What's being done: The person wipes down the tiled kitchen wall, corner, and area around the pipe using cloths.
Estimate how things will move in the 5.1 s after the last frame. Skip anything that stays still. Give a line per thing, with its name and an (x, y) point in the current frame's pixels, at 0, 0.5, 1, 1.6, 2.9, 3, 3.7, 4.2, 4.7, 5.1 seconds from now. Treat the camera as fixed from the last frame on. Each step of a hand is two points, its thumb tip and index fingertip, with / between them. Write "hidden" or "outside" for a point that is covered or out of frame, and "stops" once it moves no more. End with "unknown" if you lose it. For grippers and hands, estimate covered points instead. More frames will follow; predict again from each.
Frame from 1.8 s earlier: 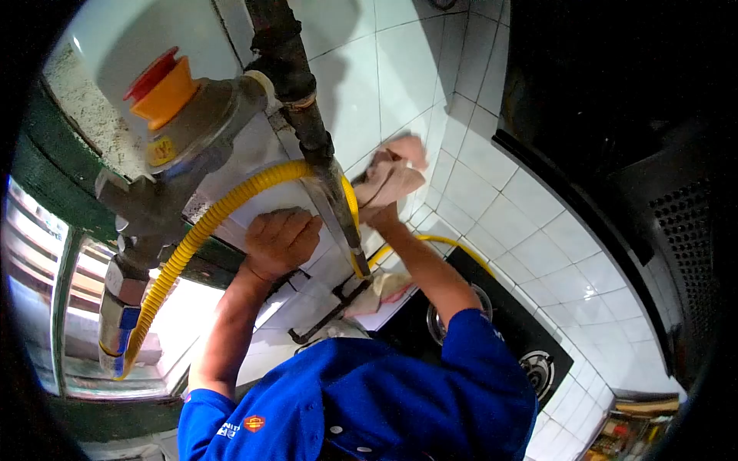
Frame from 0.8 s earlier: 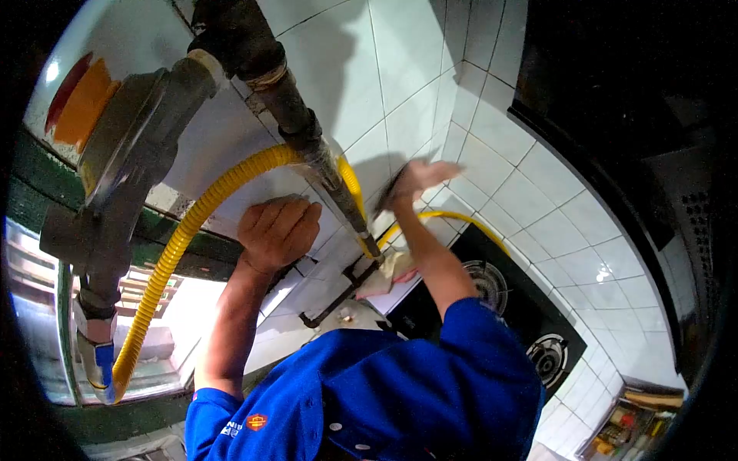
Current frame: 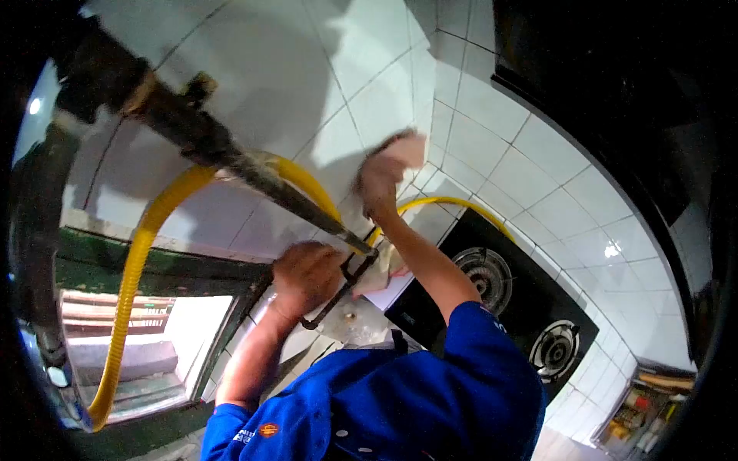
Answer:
pale pink cloth: (392, 159) (414, 153) (423, 128) (430, 160) (366, 216) (381, 219) (386, 205) (402, 198) (405, 192) (422, 204)
left hand: (331, 269)/(338, 259) (407, 248)/(392, 211) (391, 215)/(358, 197) (392, 224)/(363, 201) (371, 271)/(374, 263) (371, 271)/(374, 262) (372, 266)/(373, 257) (373, 271)/(374, 263) (373, 269)/(375, 261) (383, 273)/(380, 250)
right hand: (363, 179)/(367, 170) (407, 140)/(410, 138) (412, 117)/(413, 114) (407, 149)/(411, 149) (359, 231)/(358, 226) (375, 243)/(374, 233) (380, 210)/(386, 211) (390, 201)/(396, 199) (381, 218)/(386, 216) (394, 225)/(399, 224)

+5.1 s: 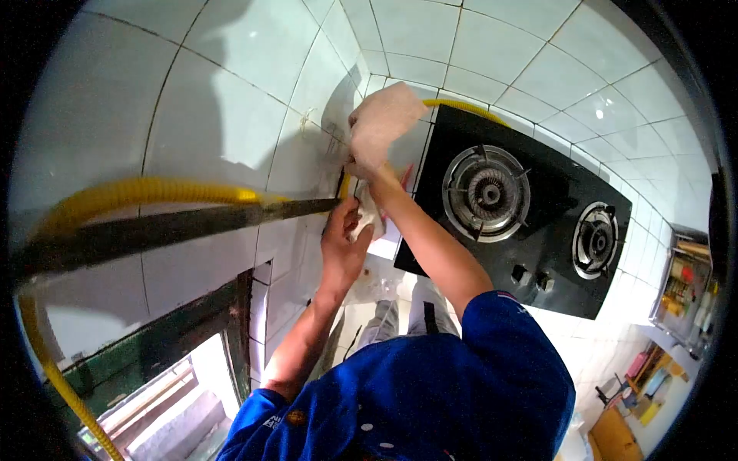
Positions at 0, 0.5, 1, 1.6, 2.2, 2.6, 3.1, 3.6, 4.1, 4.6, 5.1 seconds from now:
pale pink cloth: (382, 123) (393, 193) (398, 228) (347, 161) (362, 101) (364, 89) (364, 100) (367, 103) (375, 52) (344, 177) (358, 71)
left hand: (368, 227)/(352, 200) (363, 219)/(363, 201) (398, 289)/(405, 267) (359, 257)/(361, 246) (367, 228)/(351, 195) (365, 224)/(345, 189) (367, 220)/(342, 183) (368, 224)/(341, 187) (364, 223)/(347, 189) (363, 240)/(352, 206) (349, 237)/(339, 213)
right hand: (359, 162)/(365, 158) (384, 186)/(377, 174) (363, 212)/(364, 209) (326, 165)/(333, 163) (350, 101)/(356, 100) (338, 110)/(351, 96) (334, 109)/(344, 95) (343, 100)/(354, 87) (334, 66)/(349, 46) (348, 142)/(335, 160) (336, 78)/(343, 71)

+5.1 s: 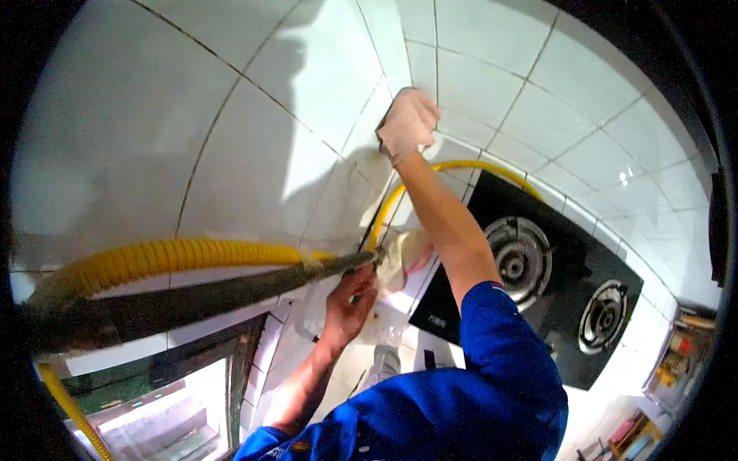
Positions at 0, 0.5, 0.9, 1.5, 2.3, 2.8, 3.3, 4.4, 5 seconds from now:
pale pink cloth: (408, 121) (416, 149) (393, 156) (383, 198) (330, 291) (328, 297) (332, 298) (316, 331) (325, 330)
left hand: (373, 292)/(368, 267) (386, 289)/(381, 265) (382, 309)/(381, 284) (361, 330)/(362, 307) (328, 373)/(331, 359) (326, 368)/(330, 356) (332, 365)/(336, 353) (318, 389)/(322, 379) (319, 387)/(324, 381)
right hand: (385, 124)/(393, 118) (410, 130)/(413, 128) (380, 144)/(385, 150) (386, 186)/(387, 179) (310, 310)/(315, 301) (305, 312)/(310, 303) (307, 321)/(313, 312) (306, 340)/(311, 330) (304, 336)/(309, 324)

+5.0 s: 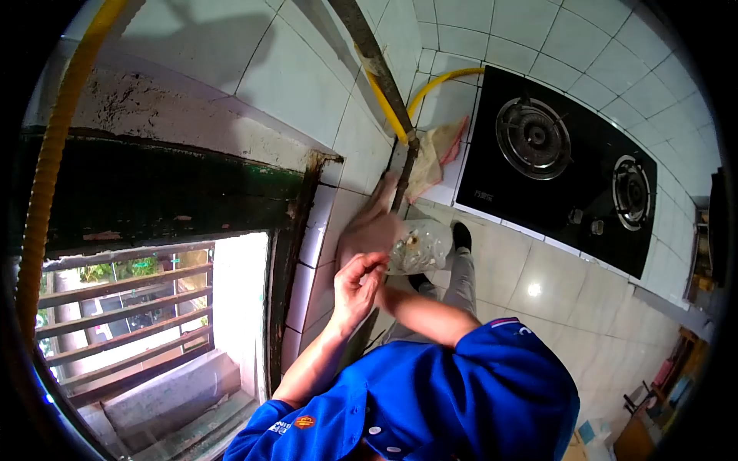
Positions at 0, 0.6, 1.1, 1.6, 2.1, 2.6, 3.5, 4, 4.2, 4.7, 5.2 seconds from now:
pale pink cloth: (371, 228) (373, 220) (365, 232) (390, 250) (367, 216) (380, 174) (370, 233) (371, 241) (361, 239) (343, 272) (335, 295)
left hand: (379, 268)/(384, 258) (373, 280)/(379, 270) (382, 310)/(392, 308) (383, 306)/(392, 302) (389, 264)/(384, 249) (390, 235)/(395, 218) (387, 278)/(394, 270) (384, 292)/(391, 281) (379, 301)/(386, 290) (369, 324)/(376, 316) (377, 329)/(386, 322)
right hand: (350, 237)/(354, 225) (344, 232)/(347, 219) (345, 258)/(345, 242) (380, 259)/(385, 240) (352, 244)/(353, 228) (365, 178)/(369, 166) (359, 226)/(362, 212) (355, 253)/(358, 239) (351, 242)/(354, 227) (335, 279)/(339, 263) (341, 300)/(345, 284)

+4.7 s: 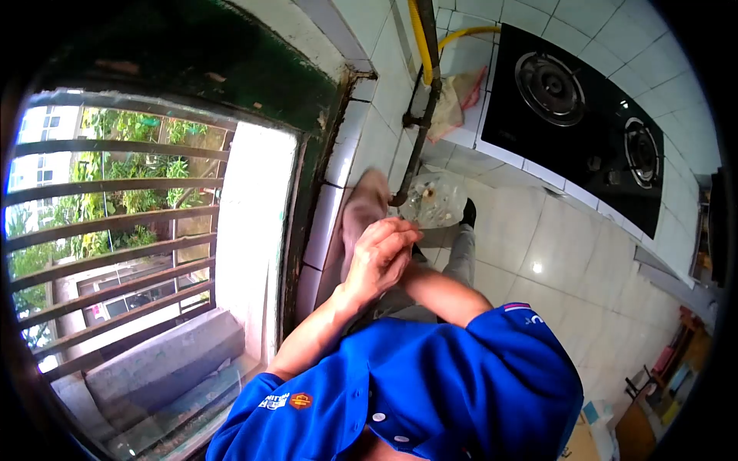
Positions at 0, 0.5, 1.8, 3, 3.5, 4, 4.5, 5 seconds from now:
pale pink cloth: (364, 211) (355, 236) (410, 190) (431, 143) (424, 165) (421, 210) (424, 202) (440, 174)
left hand: (407, 249)/(417, 236) (418, 252)/(430, 240) (401, 268)/(409, 260) (426, 217)/(425, 208) unknown
right hand: (356, 218)/(360, 201) (362, 241)/(367, 224) (388, 201)/(389, 187) (419, 147)/(420, 139) (414, 180)/(409, 174) (409, 220)/(408, 210) (444, 125)/(443, 106) (480, 100)/(474, 82)

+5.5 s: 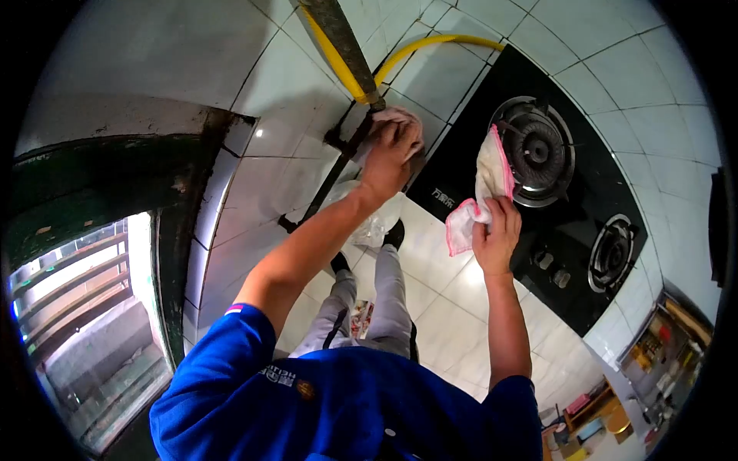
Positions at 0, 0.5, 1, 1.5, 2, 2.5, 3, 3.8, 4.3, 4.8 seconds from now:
pale pink cloth: (394, 127) (388, 126) (395, 113) (369, 145) (387, 173) (390, 173) (388, 159) (378, 126) (363, 135) (359, 127)
white cloth with pink trim: (485, 190) (487, 192) (495, 191) (499, 196) (503, 198) (501, 199) (496, 196) (488, 190) stops
left hand: (411, 153)/(413, 127) (401, 164)/(403, 135) (399, 155)/(402, 134) (388, 176)/(385, 152) (401, 152)/(387, 117) (400, 155)/(388, 121) (400, 156)/(390, 121) (398, 151)/(385, 120) (394, 158)/(372, 133) (392, 137)/(373, 119)

